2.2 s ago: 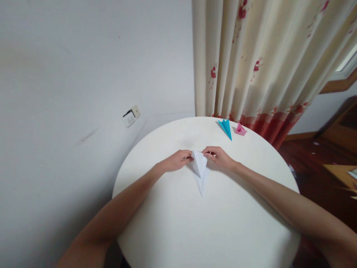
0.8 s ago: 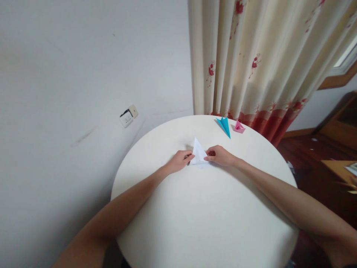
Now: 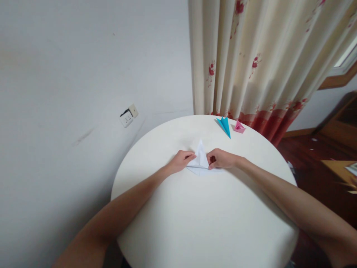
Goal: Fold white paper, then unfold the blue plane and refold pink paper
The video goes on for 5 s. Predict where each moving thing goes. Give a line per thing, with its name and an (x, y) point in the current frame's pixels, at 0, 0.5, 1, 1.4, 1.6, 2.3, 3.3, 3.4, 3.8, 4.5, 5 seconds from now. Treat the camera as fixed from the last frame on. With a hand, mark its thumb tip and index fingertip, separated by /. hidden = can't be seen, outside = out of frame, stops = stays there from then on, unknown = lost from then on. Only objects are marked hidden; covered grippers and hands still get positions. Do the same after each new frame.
white origami paper: (201, 160) (200, 160) (198, 155) (196, 148) (197, 147) (198, 150) (200, 158) (198, 158) (197, 160) (198, 164) (192, 165)
left hand: (196, 155)/(190, 162) (197, 170)/(201, 163) (196, 155)/(195, 159) (196, 154)/(199, 154) (198, 156)/(203, 149) (191, 149)/(192, 148) (193, 150)/(189, 157) (193, 149)/(189, 157) (193, 147)/(193, 151) (199, 155)/(196, 140) (196, 152)/(196, 143)
right hand: (209, 170)/(212, 166) (207, 150)/(205, 141) (207, 146)/(204, 141) (200, 156)/(201, 142) (201, 152)/(201, 146) (208, 146)/(207, 152) (203, 149)/(204, 154) (204, 148)/(206, 157) (203, 150)/(204, 156) (200, 151)/(202, 159) (198, 155)/(193, 153)

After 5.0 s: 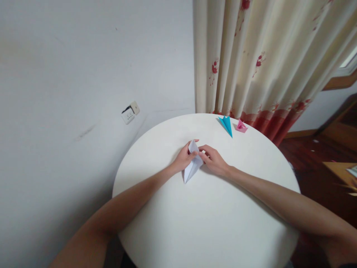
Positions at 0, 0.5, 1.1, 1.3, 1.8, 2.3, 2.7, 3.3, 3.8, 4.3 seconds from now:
white origami paper: (193, 163) (194, 167) (195, 166) (194, 164) (198, 150) (194, 153) (191, 157) (191, 156) (192, 155) (191, 153)
left hand: (198, 151)/(198, 141) (200, 150)/(202, 140) (203, 155)/(203, 142) (202, 156)/(201, 141) (199, 155)/(198, 141) (197, 168)/(193, 138) (192, 152)/(192, 136) (190, 149)/(189, 154) (192, 150)/(193, 153) (192, 152)/(191, 153)
right hand: (199, 153)/(195, 151) (196, 156)/(198, 153) (201, 148)/(202, 150) (203, 146)/(204, 150) (202, 150)/(202, 150) (201, 161)/(199, 164) (199, 162)/(195, 159) (199, 160)/(194, 156) (198, 162)/(194, 156) (195, 168)/(193, 157)

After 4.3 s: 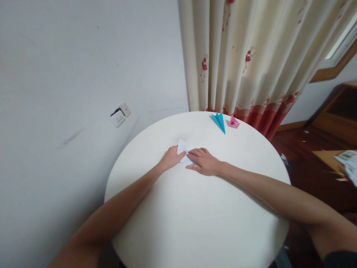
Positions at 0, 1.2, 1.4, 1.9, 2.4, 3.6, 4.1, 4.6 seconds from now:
white origami paper: (185, 153) (192, 158) (192, 160) (190, 161) (190, 161) (193, 158) (191, 158) (188, 159)
left hand: (186, 152)/(185, 153) (190, 161)/(195, 155) (188, 164)/(195, 157) (184, 165)/(186, 164) (186, 161)/(187, 164) (191, 160)/(194, 151) (188, 158)/(191, 148) (186, 154)/(189, 144)
right hand: (189, 168)/(186, 157) (196, 157)/(190, 153) (198, 157)/(190, 156) (200, 160)/(190, 159) (201, 161)/(190, 158) (196, 160)/(190, 151) (187, 172)/(192, 154) (195, 166)/(189, 155)

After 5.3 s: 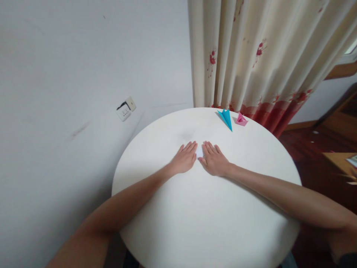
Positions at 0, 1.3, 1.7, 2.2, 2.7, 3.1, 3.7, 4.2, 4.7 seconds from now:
left hand: (196, 154)/(197, 145) (194, 155)/(198, 149) (195, 155)/(198, 150) (194, 154)/(198, 152) (194, 154)/(197, 149) (196, 155)/(199, 147) (196, 150)/(196, 150) (194, 151)/(193, 150) (192, 148)/(189, 147)
right hand: (200, 158)/(203, 145) (203, 155)/(201, 143) (220, 136)/(214, 133) (222, 138)/(216, 136) (223, 138)/(217, 137) (213, 141)/(209, 140) (211, 143)/(206, 143) (216, 139)/(211, 139) (216, 139)/(211, 138)

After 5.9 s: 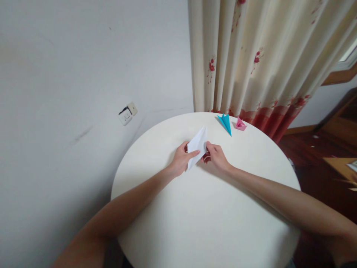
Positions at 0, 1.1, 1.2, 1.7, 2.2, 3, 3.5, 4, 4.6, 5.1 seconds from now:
white origami paper: (197, 147) (197, 157) (197, 157) (198, 156) (199, 148) (198, 147) (196, 149) (198, 154) stops
left hand: (201, 152)/(195, 146) (199, 152)/(199, 156) (198, 151)/(199, 156) (198, 150)/(199, 156) (191, 143)/(193, 144) (192, 143)/(196, 146) (196, 148)/(191, 145) (200, 151)/(196, 146) (200, 152)/(201, 153) (198, 150)/(199, 154)
right hand: (203, 144)/(201, 153) (198, 153)/(204, 159) (199, 152)/(204, 158) (200, 151)/(204, 158) (204, 145)/(206, 152) (205, 144)/(208, 144) (202, 148)/(205, 150) (200, 148)/(201, 154) (201, 151)/(203, 151) (199, 156)/(200, 147)

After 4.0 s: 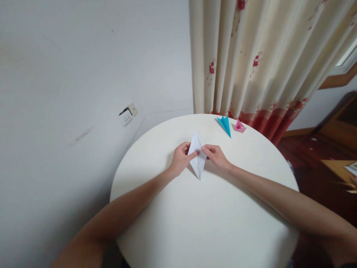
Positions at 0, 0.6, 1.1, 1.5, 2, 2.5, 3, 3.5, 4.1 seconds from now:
white origami paper: (197, 155) (200, 155) (199, 155) (195, 153) (199, 162) (202, 164) (201, 165) (201, 164) (196, 166)
left hand: (199, 152)/(195, 147) (200, 154)/(201, 154) (198, 151)/(199, 155) (195, 148)/(195, 150) (194, 154)/(197, 147) (199, 161)/(202, 157) (199, 159)/(200, 161) (199, 157)/(202, 159) (200, 160)/(205, 159)
right hand: (200, 150)/(200, 155) (201, 152)/(203, 152) (199, 158)/(199, 148) (198, 161)/(199, 155) (207, 167)/(205, 163) unknown

